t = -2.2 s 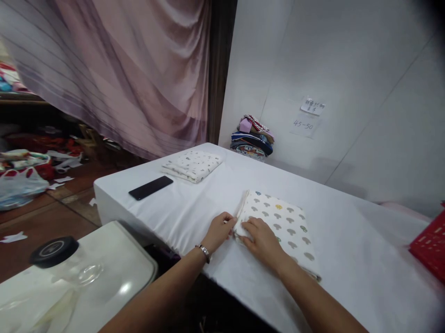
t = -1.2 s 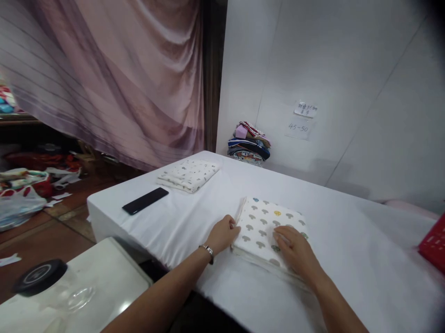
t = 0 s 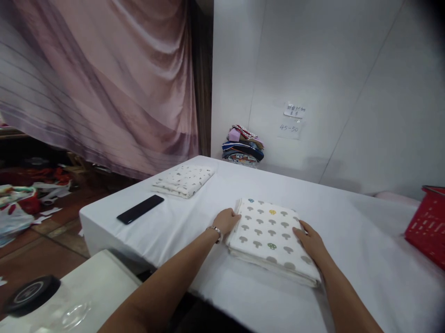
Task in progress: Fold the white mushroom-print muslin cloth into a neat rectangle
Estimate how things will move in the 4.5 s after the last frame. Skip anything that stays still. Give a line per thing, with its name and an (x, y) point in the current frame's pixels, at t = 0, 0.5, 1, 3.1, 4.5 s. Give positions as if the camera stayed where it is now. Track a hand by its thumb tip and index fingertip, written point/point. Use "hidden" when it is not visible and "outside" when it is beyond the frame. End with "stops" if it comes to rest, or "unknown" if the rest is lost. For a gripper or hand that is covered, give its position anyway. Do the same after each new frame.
white mushroom-print muslin cloth: (271, 236) (270, 237) (270, 236) (271, 230) (284, 229)
left hand: (240, 216)/(235, 220) (242, 207)/(238, 211) (241, 206)/(239, 211) (245, 205)/(242, 206) (245, 214)/(248, 209)
right hand: (295, 228)/(298, 222) (295, 228)/(298, 222) (295, 228)/(297, 221) (296, 218)/(300, 206) (274, 267)/(269, 246)

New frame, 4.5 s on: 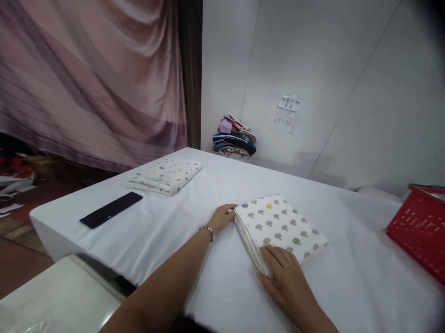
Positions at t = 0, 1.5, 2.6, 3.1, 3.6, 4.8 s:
left hand: (235, 213)/(238, 207) (235, 209)/(239, 206) (234, 209)/(238, 206) (235, 210)/(239, 205) (243, 228)/(251, 229) (246, 229)/(253, 229)
right hand: (264, 274)/(259, 250) (271, 280)/(266, 265) (272, 275)/(265, 270) (268, 262)/(272, 271) (265, 257)/(267, 260) (270, 256)/(265, 255)

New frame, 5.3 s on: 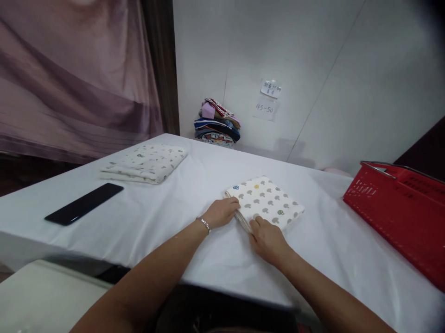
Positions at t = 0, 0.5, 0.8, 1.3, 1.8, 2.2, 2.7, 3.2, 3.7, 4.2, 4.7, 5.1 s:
white mushroom-print muslin cloth: (264, 203) (264, 204) (264, 205) (261, 203) (261, 202) (262, 201) (268, 211) (267, 209) (270, 212) (271, 212) (270, 214) (266, 210)
left hand: (234, 211)/(240, 211) (235, 211)/(242, 210) (245, 228)/(260, 220) (261, 241)/(274, 228) (258, 235)/(273, 228) (259, 233)/(274, 228) (229, 225)/(248, 221) (240, 235)/(244, 217) (242, 234)/(247, 220) (239, 234)/(245, 220) (236, 209)/(238, 194) (249, 215)/(248, 203)
right hand: (254, 234)/(252, 230) (265, 241)/(256, 232) (268, 247)/(257, 233) (303, 214)/(301, 204) (303, 209)/(295, 201) (301, 208)/(295, 200) (303, 243)/(305, 242) (278, 231)/(264, 221) (267, 229)/(258, 227) (268, 231)/(257, 228) (268, 232)/(255, 227) (275, 222)/(266, 212)

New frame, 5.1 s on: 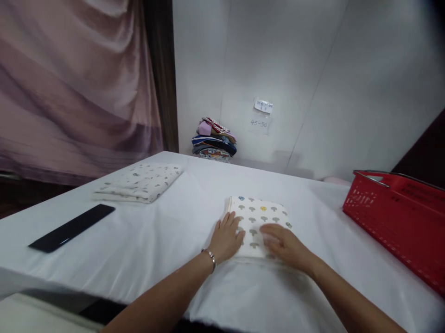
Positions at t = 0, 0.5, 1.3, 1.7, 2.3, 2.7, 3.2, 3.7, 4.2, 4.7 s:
white mushroom-print muslin cloth: (259, 227) (258, 229) (258, 230) (259, 231) (263, 228) (261, 196) (255, 223) (255, 221) (255, 224) (254, 227)
left hand: (242, 233)/(241, 219) (252, 209)/(244, 199) (246, 207)/(241, 199) (239, 202)/(228, 195) (236, 205)/(241, 200) (233, 178)/(232, 168) (225, 234)/(235, 228) (232, 250)/(238, 238) (232, 251)/(239, 248) (250, 252)/(247, 230)
right hand: (268, 240)/(259, 229) (267, 229)/(269, 217) (271, 208)/(274, 202) (279, 206)/(286, 204) (290, 208)/(289, 182) (300, 189)/(304, 165) (295, 245)/(290, 233) (292, 252)/(282, 238) (294, 256)/(279, 243) (285, 246)/(276, 235)

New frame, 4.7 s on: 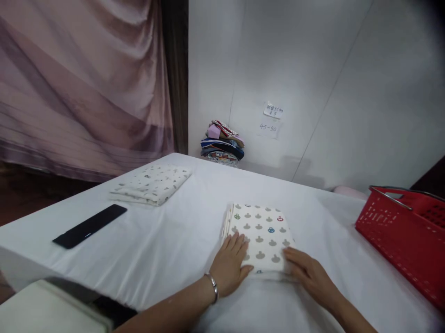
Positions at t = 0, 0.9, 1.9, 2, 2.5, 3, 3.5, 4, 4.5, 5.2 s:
left hand: (253, 266)/(251, 242) (232, 212)/(232, 216) (233, 209)/(232, 212) (233, 208)/(231, 212) (231, 223)/(229, 227) (228, 236)/(226, 241) (234, 240)/(227, 246) (233, 241)/(227, 247) (233, 241)/(227, 252) (229, 230)/(229, 244)
right hand: (290, 263)/(281, 249) (249, 220)/(251, 208) (248, 222)/(247, 210) stops

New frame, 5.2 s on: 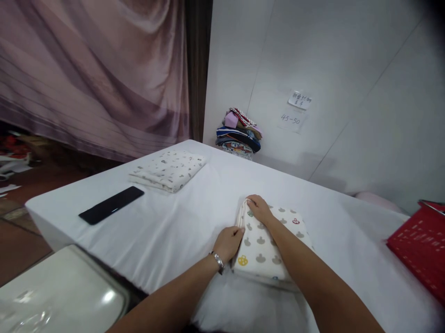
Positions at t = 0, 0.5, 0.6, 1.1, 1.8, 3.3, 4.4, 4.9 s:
left hand: (243, 228)/(242, 242) (239, 235)/(240, 241) (239, 236)/(239, 243) (242, 223)/(242, 229) (244, 220)/(241, 231) (241, 225)/(238, 232) unknown
right hand: (248, 200)/(245, 201) (245, 203)/(242, 200) (245, 202)/(242, 200) (246, 202)/(243, 195) (245, 206)/(245, 198) (230, 279)/(231, 251) (279, 250)/(278, 228) (290, 234)/(294, 221)

